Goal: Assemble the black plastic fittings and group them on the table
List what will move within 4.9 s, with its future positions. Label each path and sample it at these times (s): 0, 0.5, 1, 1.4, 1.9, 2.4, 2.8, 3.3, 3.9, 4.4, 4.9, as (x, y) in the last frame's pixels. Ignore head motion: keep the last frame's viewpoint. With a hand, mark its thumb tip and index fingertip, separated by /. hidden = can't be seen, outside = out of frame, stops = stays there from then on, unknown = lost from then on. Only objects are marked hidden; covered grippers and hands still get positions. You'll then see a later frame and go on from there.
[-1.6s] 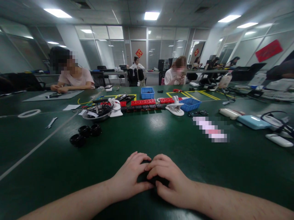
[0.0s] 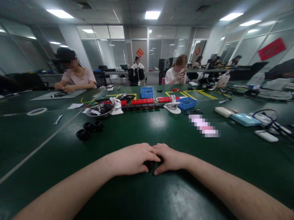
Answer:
black plastic fitting: (151, 164) (154, 160) (151, 157) (153, 161) (155, 160) (153, 160) (153, 161) (154, 158) (153, 161) (153, 160) (154, 158)
left hand: (148, 172)/(164, 164) (159, 164)/(152, 157) (156, 165)/(162, 153) (148, 166)/(157, 163) (153, 166)/(150, 158) (159, 171)/(158, 155) (150, 164)/(157, 162) (158, 160)/(148, 156) (150, 160)/(159, 158) (152, 164)/(153, 158) (159, 160)/(147, 156)

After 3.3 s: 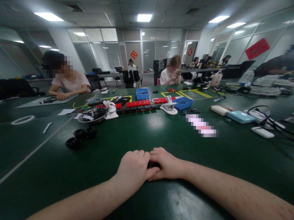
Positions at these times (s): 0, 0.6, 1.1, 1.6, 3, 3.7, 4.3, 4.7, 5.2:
left hand: (156, 168)/(146, 163) (147, 169)/(157, 166) (150, 173)/(151, 166) (157, 167)/(144, 163) (153, 172)/(147, 163) (156, 166)/(147, 157) (148, 175)/(155, 168) (152, 175)/(147, 165) (158, 174)/(147, 163)

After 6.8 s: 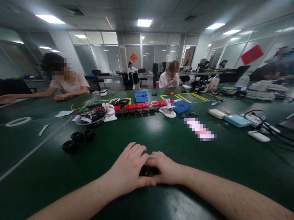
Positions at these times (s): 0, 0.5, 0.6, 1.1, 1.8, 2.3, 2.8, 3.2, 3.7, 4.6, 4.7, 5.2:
left hand: (155, 184)/(149, 161) (143, 179)/(149, 172) (146, 180)/(145, 171) (153, 175)/(140, 167) (142, 176)/(152, 174) (143, 176)/(148, 176) (153, 173)/(141, 170) (153, 174)/(149, 166) (144, 179)/(148, 173) (150, 174)/(146, 165) (146, 175)/(155, 168) (145, 177)/(150, 172)

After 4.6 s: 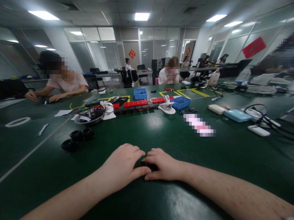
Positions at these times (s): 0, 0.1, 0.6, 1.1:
left hand: (148, 170)/(145, 161) (145, 171)/(153, 164) (144, 173)/(148, 168) (151, 167)/(141, 165)

